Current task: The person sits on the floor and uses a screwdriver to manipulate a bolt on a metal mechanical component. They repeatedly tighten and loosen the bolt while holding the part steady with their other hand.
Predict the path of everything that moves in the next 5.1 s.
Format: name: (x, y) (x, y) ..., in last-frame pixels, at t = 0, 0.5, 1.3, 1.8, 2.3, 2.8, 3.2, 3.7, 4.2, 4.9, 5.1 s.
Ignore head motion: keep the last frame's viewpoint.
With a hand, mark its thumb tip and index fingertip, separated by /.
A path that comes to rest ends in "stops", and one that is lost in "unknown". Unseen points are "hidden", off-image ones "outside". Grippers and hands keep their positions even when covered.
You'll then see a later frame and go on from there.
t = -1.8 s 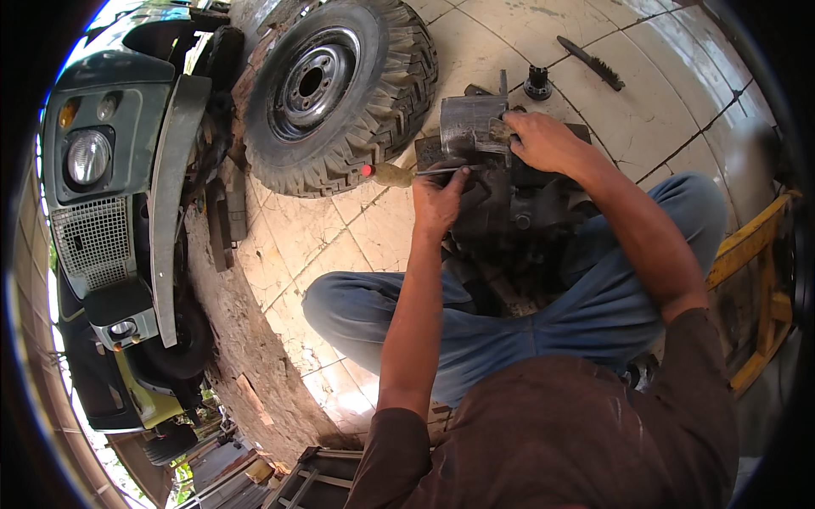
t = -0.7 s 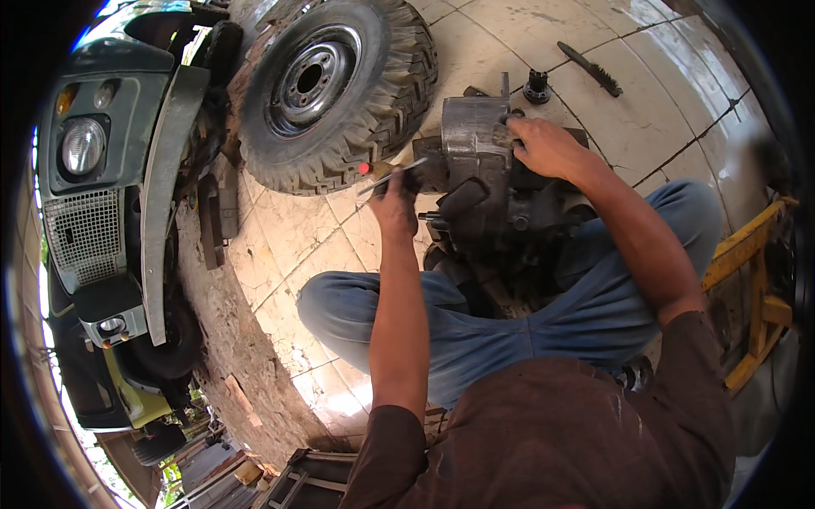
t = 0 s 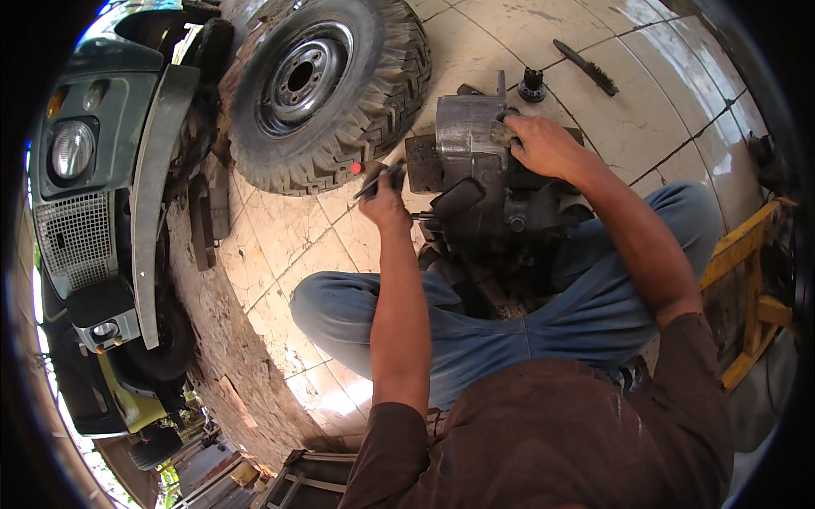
thin metal screwdriver: (378, 181) (380, 172) (417, 165) (442, 166) stops
small gray scrap of sandpaper: (500, 132) (503, 129) (454, 100) (444, 105) (449, 103) stops
left hand: (391, 165)/(389, 162) (384, 159)/(385, 157) (424, 173)/(421, 170) (448, 178)/(447, 183) stops
right hand: (516, 146)/(514, 127) (517, 143)/(516, 125) (466, 126)/(461, 105) (463, 130)/(442, 105) (468, 131)/(448, 106) (463, 130)/(453, 98) (463, 133)/(458, 100) stops

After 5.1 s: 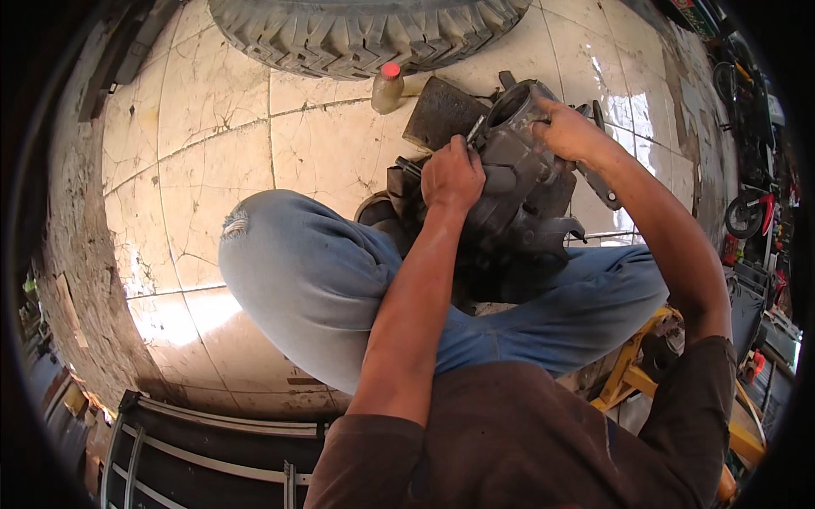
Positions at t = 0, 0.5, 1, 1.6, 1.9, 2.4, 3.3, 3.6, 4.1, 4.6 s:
small gray scrap of sandpaper: (539, 94) (540, 98) (547, 95) (540, 96) (540, 95) (539, 94) (553, 89) (517, 99) (572, 133) (555, 150)
right hand: (535, 128)/(537, 97) (537, 132)/(538, 103) (539, 128)/(540, 95) (538, 130)/(539, 98) (535, 129)/(538, 98) (530, 128)/(532, 95) (536, 112)/(544, 91) (512, 106)/(525, 87) (568, 140)/(571, 129) (548, 159)/(558, 150)

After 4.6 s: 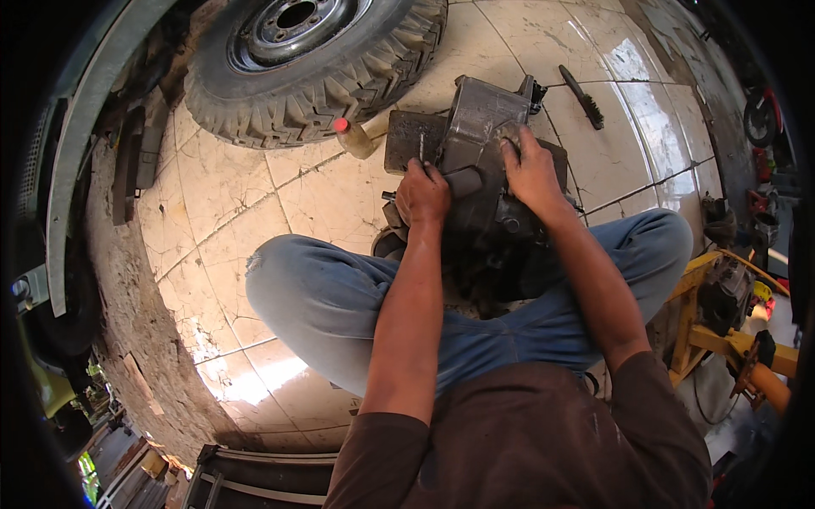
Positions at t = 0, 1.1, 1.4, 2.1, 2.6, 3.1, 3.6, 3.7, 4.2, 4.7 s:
small gray scrap of sandpaper: (509, 134) (501, 145) (502, 146) (500, 149) (497, 143) (498, 146) (492, 140) (501, 148) (501, 147) (504, 141)
right hand: (505, 145)/(514, 132) (496, 167)/(501, 142) (496, 168)/(501, 145) (495, 166)/(501, 147) (491, 159)/(498, 146) (491, 160)/(500, 146) (489, 156)/(499, 141) (493, 160)/(502, 145) stops

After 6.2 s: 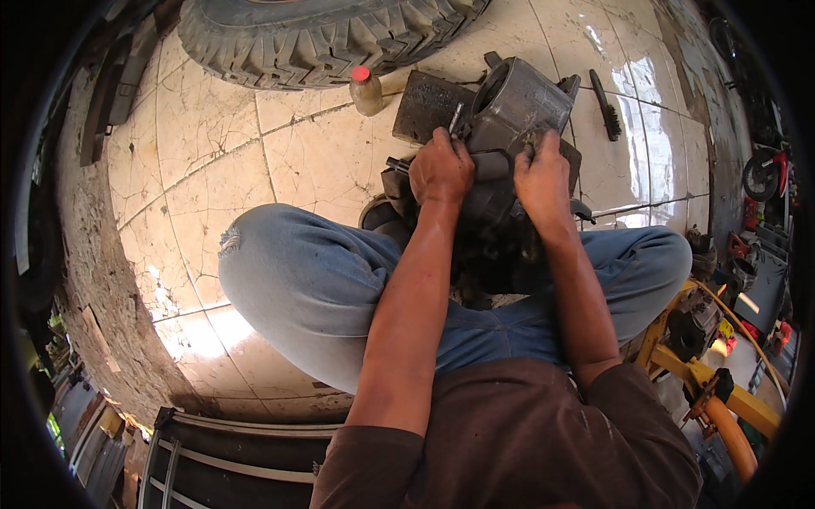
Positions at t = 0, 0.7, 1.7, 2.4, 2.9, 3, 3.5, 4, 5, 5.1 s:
right hand: (524, 153)/(540, 140) (533, 145)/(543, 142) (537, 134)/(544, 129) (535, 137)/(534, 135) (526, 133)/(533, 124) (530, 135)/(539, 126) (521, 149)/(534, 137) (519, 154)/(530, 138) (519, 153)/(526, 134) (519, 150)/(526, 132)

